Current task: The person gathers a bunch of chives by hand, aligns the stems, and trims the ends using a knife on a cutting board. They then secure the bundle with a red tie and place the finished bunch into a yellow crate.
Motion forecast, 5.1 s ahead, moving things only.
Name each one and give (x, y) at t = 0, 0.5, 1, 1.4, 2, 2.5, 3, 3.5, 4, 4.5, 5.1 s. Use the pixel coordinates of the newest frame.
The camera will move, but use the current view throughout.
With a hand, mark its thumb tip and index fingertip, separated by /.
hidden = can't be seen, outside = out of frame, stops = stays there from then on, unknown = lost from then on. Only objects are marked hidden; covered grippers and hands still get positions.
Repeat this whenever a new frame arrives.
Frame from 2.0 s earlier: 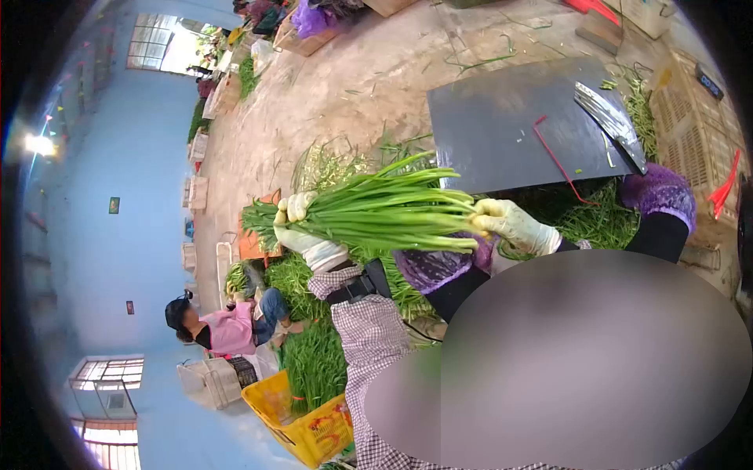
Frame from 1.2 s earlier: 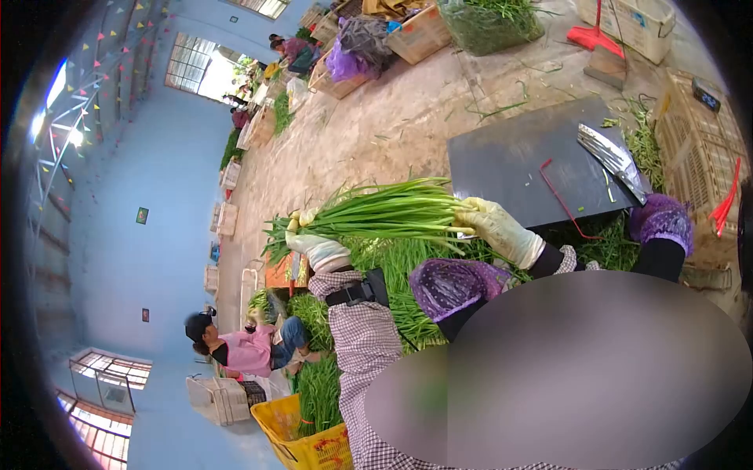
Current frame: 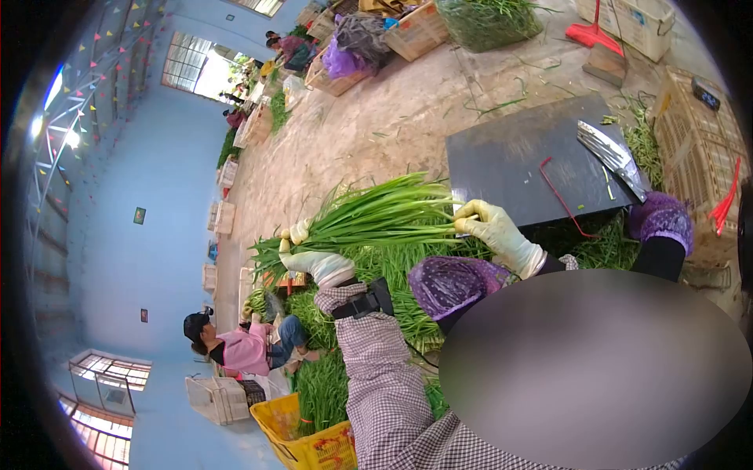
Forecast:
bunch of green chives: (359, 220) (368, 225) (365, 224) (365, 233) (414, 245) (447, 206) (470, 211) (480, 216) stops
left hand: (284, 237)/(287, 237) (290, 239)/(295, 240) (291, 235)/(298, 236) (290, 249)/(294, 251) (337, 210)/(342, 214) (361, 198)/(374, 198) (496, 236)/(512, 242) (515, 230)/(519, 222) (510, 232)/(518, 225) (518, 232)/(520, 231) (513, 231)/(516, 225)
right hand: (461, 221)/(456, 219) (491, 204)/(479, 200) (449, 233)/(452, 221) (517, 237)/(516, 243) (484, 221)/(449, 243) (512, 242)/(510, 242) (504, 240)/(505, 237) (521, 221)/(535, 214) (508, 210)/(511, 211) (528, 188)/(529, 188) (543, 207)/(539, 211)

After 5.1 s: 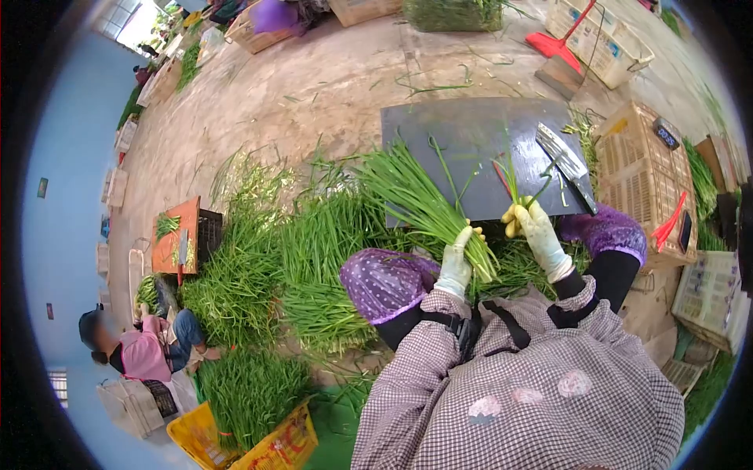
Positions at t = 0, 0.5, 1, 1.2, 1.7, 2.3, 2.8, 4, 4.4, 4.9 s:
bunch of green chives: (426, 206) (435, 206) (440, 203) (438, 201) (430, 203) (426, 204) (425, 202) (461, 180) (442, 191) (431, 173)
red tie: (504, 182) (504, 182) (504, 182) (504, 182) (504, 182) (467, 202) (492, 278) stops
left hand: (467, 228)/(469, 221) (475, 233)/(478, 223) (477, 232)/(480, 223) (468, 227)/(475, 221) (462, 225)/(470, 224) (445, 224)/(458, 208) (443, 224)/(459, 212) (492, 238)/(493, 238) (457, 218)/(468, 199) (481, 210)/(470, 190)
right hand: (517, 210)/(509, 212) (477, 223)/(475, 217) (472, 223)/(470, 222) (478, 216)/(480, 217) (523, 220)/(521, 222) (484, 241)/(494, 235) (491, 215)/(491, 217) (517, 101)/(510, 101) (520, 153)/(515, 155) (487, 223)/(487, 184)

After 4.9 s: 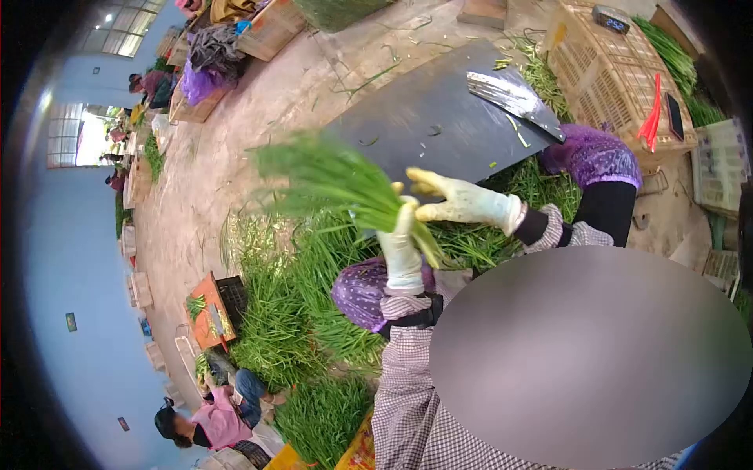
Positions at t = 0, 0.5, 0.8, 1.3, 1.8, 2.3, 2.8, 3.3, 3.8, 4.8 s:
bunch of green chives: (351, 194) (454, 114) (298, 177) (285, 239) (325, 193) (428, 128) (436, 102) (439, 106) (425, 99) (389, 143)
red tie: (490, 242) (490, 242) (490, 242) (490, 242) (490, 242) (490, 242) (490, 242) (481, 250) (481, 232) (432, 137)
left hand: (412, 206)/(399, 189) (462, 154)/(438, 125) (354, 169)/(356, 158) (270, 226)/(265, 213) (339, 171)/(333, 159) (460, 211)/(459, 202) (444, 223)/(437, 218) (474, 239)/(472, 248) (486, 233)/(487, 231) (430, 142)/(442, 141)
right hand: (421, 217)/(417, 173) (427, 179)/(414, 140) (431, 118)/(417, 81) (367, 183)/(353, 176) (398, 174)/(387, 147) (460, 142)/(458, 141) (480, 122)/(469, 115) (479, 123)/(469, 115) (477, 125)/(464, 116) (446, 125)/(432, 111)

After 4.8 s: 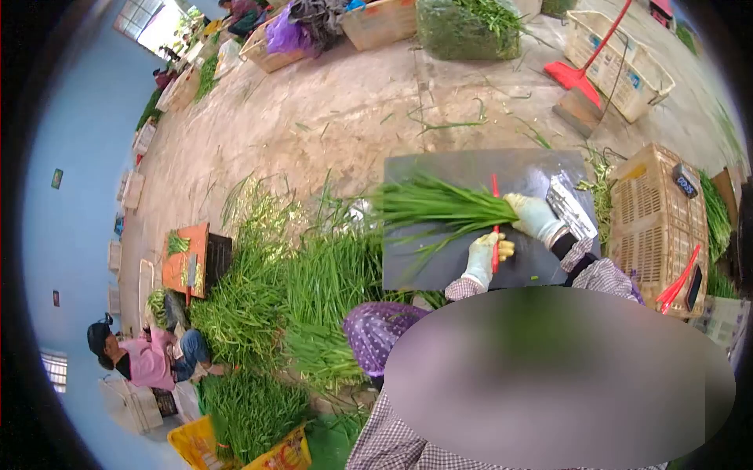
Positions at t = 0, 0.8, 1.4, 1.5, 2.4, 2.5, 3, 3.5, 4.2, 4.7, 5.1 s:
red tie: (495, 226) (495, 251) stops
bunch of green chives: hidden (309, 370) (314, 361) (303, 365) (248, 373) (219, 378) (678, 212) (659, 235) (559, 378) (526, 362) (416, 361)
left hand: (494, 230)/(502, 233) (330, 375)/(353, 373) (339, 362)/(350, 364) (335, 367)/(346, 362) (322, 400)/(320, 388) (302, 419)/(287, 384) (599, 293)/(597, 262) (623, 259)/(627, 212) (567, 371)/(543, 288) (530, 339)/(526, 304) (348, 334)/(357, 332)
right hand: (514, 222)/(509, 203) (325, 367)/(330, 355) (338, 356)/(348, 340) (349, 376)/(347, 356) (281, 399)/(270, 376) (254, 425)/(240, 368) (617, 314)/(638, 233) (623, 264)/(634, 216) (601, 274)/(596, 258) (521, 356)/(528, 312) (550, 340)/(547, 333)

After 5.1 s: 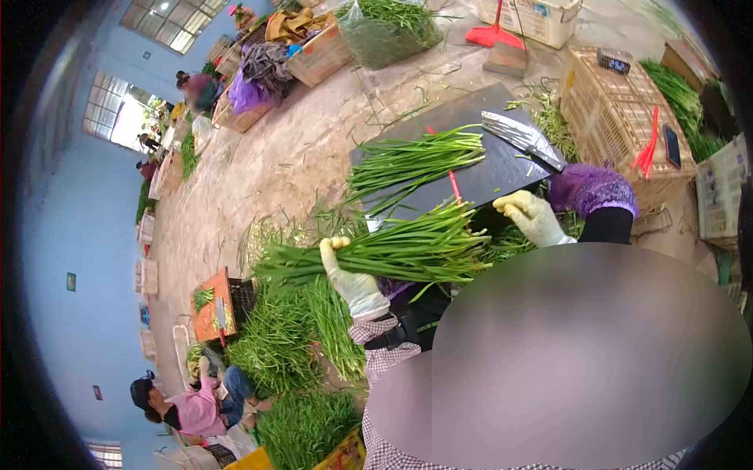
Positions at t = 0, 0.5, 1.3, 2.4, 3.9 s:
bunch of green chives: (382, 253) (393, 269) (398, 280) (392, 300) (390, 296)
left hand: (323, 244)/(331, 243) (320, 288)/(328, 292) (321, 307)/(332, 308) (311, 340)/(324, 335) (299, 327)/(308, 328)
right hand: (506, 209)/(501, 205) (488, 230)/(485, 233) (502, 237)/(505, 235) (458, 268)/(453, 259) (468, 262)/(471, 254)

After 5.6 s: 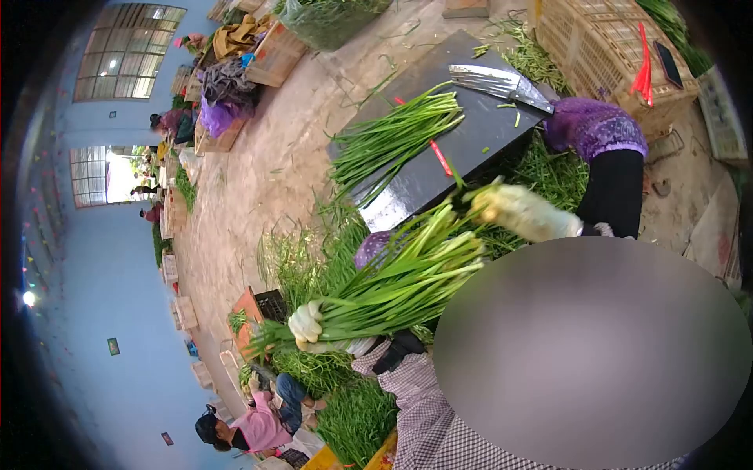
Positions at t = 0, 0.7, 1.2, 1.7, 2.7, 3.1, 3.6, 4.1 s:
bunch of green chives: (382, 294) (374, 306) (371, 318) (366, 333) (383, 322) (388, 305) (380, 322) (375, 332)
left hand: (297, 345)/(306, 343) (293, 360)/(304, 357) (296, 365)/(308, 362) (301, 386)/(305, 382) (311, 368)/(326, 359) (320, 328)/(335, 322) (302, 361)/(309, 362) (296, 381)/(303, 381)
right hand: (491, 203)/(482, 209) (477, 209)/(464, 209) (433, 260)/(427, 251) (515, 219)/(511, 202) (421, 277)/(417, 273) (395, 279)/(366, 259) (456, 245)/(455, 245) (466, 259)/(452, 259)

